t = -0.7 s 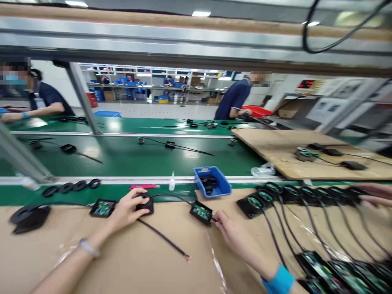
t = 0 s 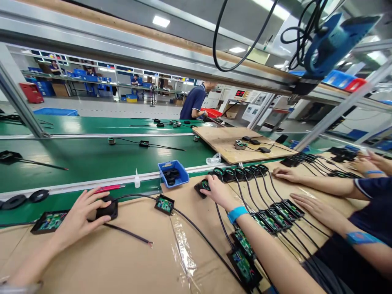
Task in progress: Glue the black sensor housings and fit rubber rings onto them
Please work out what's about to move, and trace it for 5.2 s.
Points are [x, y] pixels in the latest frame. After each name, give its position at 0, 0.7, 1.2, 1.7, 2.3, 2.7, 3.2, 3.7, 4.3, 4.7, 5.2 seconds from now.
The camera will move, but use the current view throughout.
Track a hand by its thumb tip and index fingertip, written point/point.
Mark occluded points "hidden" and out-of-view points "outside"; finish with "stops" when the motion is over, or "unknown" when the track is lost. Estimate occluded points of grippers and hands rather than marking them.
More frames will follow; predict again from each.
black sensor housing with cable and circuit box: [203, 188] [143, 256] [124, 286] [116, 257] stops
small white glue bottle: [137, 180] [137, 180] [137, 180] [138, 179] [168, 239] [164, 234] [150, 249] [146, 254] [145, 255] [147, 262] [149, 261]
left hand: [109, 216]/[109, 206] [150, 268]/[144, 244] [135, 253]/[135, 264] [119, 272]/[125, 240] [121, 268]/[126, 238] [118, 268]/[126, 239] [115, 269]/[126, 238] stops
right hand: [201, 186]/[204, 181] outside/[192, 283] [169, 226]/[167, 231] [133, 179]/[135, 178] [165, 236]/[163, 233] [157, 235]/[156, 231] [141, 255]/[138, 244] [136, 260]/[131, 250] [137, 257]/[132, 250] [139, 265]/[134, 257] [141, 262]/[136, 255]

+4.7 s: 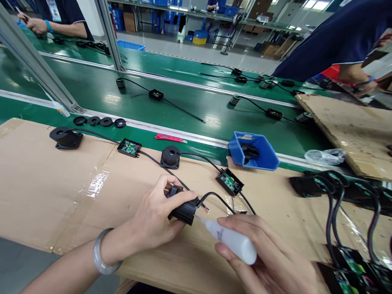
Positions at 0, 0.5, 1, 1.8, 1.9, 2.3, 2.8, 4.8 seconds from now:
black sensor housing with cable and circuit box: [183, 207] [183, 207] [184, 205] [189, 217] [189, 217] [189, 217] [189, 215] [204, 223]
small white glue bottle: [232, 239] [232, 238] [244, 243] [227, 233] [226, 234] [228, 236] [263, 229] [216, 141]
left hand: [180, 210]/[196, 194] [180, 210]/[198, 196] [182, 212]/[196, 196] [206, 246]/[194, 207] [206, 246]/[193, 208] [207, 247]/[194, 208] [204, 243]/[193, 205] unknown
right hand: [222, 237]/[219, 227] [223, 235]/[221, 226] [234, 243]/[232, 231] [215, 233]/[217, 219] [214, 233]/[216, 219] [216, 234]/[218, 222] [253, 226]/[250, 215] [216, 206]/[203, 194]

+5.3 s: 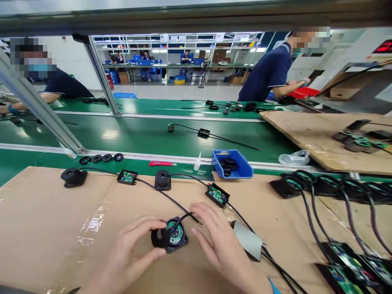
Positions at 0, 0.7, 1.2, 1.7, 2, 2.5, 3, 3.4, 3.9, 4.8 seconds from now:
black sensor housing with cable and circuit box: [175, 234] [175, 229] [176, 228] [177, 228] [176, 226] [178, 227] [176, 225] [175, 228] [175, 232] [177, 226]
black rubber ring: [160, 238] [172, 228] [175, 228] [176, 227] [176, 226] [177, 227] [175, 225] [173, 228] [173, 233] [174, 232]
left hand: [164, 249]/[168, 231] [173, 237]/[180, 233] [177, 238]/[183, 235] [173, 236]/[183, 234] [173, 234]/[183, 233] [177, 234]/[182, 236] [179, 238]/[180, 244] [177, 243]/[179, 242] [160, 250]/[174, 224] [175, 238]/[183, 233]
right hand: [193, 231]/[186, 216] [200, 225]/[193, 226] [200, 225]/[192, 224] [203, 228]/[193, 225] [206, 226]/[193, 223] [209, 224]/[194, 223] [194, 239]/[183, 240] [193, 244]/[181, 241] [189, 254]/[176, 245] [182, 244]/[183, 254]

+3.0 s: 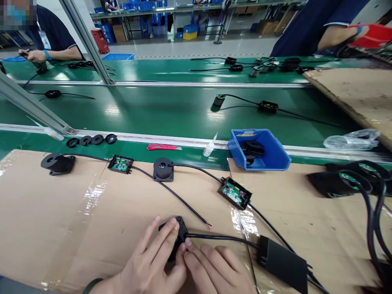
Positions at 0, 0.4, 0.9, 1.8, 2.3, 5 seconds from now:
black sensor housing with cable and circuit box: [175, 235] [174, 238] [173, 245] [177, 235] [176, 245] [176, 240]
black rubber ring: [174, 234] [172, 238] [171, 245] [173, 244] [174, 244] [174, 236]
left hand: [179, 256]/[180, 257] [175, 260]/[179, 254] [154, 262]/[173, 236] [172, 261]/[185, 246] [184, 256]/[187, 248] [177, 248]/[184, 244]
right hand: [198, 266]/[184, 254] [197, 271]/[181, 254] [191, 285]/[175, 259] [182, 258]/[183, 265] [250, 280]/[229, 272] [244, 236]/[233, 226]

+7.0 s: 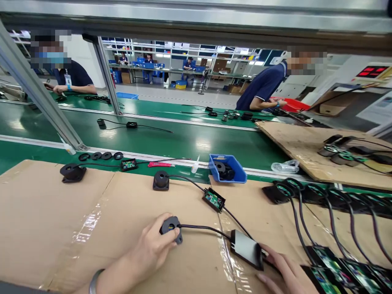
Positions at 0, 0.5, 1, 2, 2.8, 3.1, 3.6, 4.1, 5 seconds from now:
black sensor housing with cable and circuit box: [171, 229] [160, 201] [159, 193] stops
black sensor housing with cable and circuit box: [277, 194] [277, 194] [277, 194] [290, 190] [241, 215] [214, 230] [180, 232] [182, 221] [181, 208]
small white glue bottle: [195, 166] [195, 166] [195, 166] [195, 166] [195, 166] [195, 166] [195, 166] [198, 163] [233, 231]
black rubber ring: [170, 225] [159, 196] [159, 189] stops
left hand: [169, 236]/[178, 234] [159, 206]/[163, 204] [157, 196]/[161, 194] [159, 201]/[161, 191] [237, 211]/[218, 194] [205, 207]/[202, 204] [187, 219]/[184, 216] [186, 244]/[187, 215] [178, 227]/[186, 209]

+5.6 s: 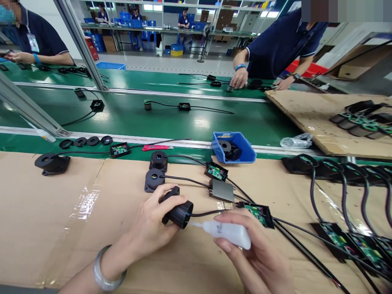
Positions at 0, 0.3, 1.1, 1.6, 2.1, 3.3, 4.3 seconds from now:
small white glue bottle: [227, 233] [222, 234] [221, 239] [219, 240] [223, 248] [217, 235] [207, 238]
left hand: [175, 215]/[186, 200] [173, 215]/[186, 200] [173, 214]/[187, 200] [173, 213]/[186, 200] [173, 213]/[187, 201] [199, 237]/[182, 210] [199, 236]/[182, 212]
right hand: [220, 234]/[217, 223] [215, 236]/[212, 224] [216, 243]/[211, 230] [214, 242]/[208, 229] [215, 249]/[211, 235] [213, 231]/[210, 221] [202, 235]/[200, 222]

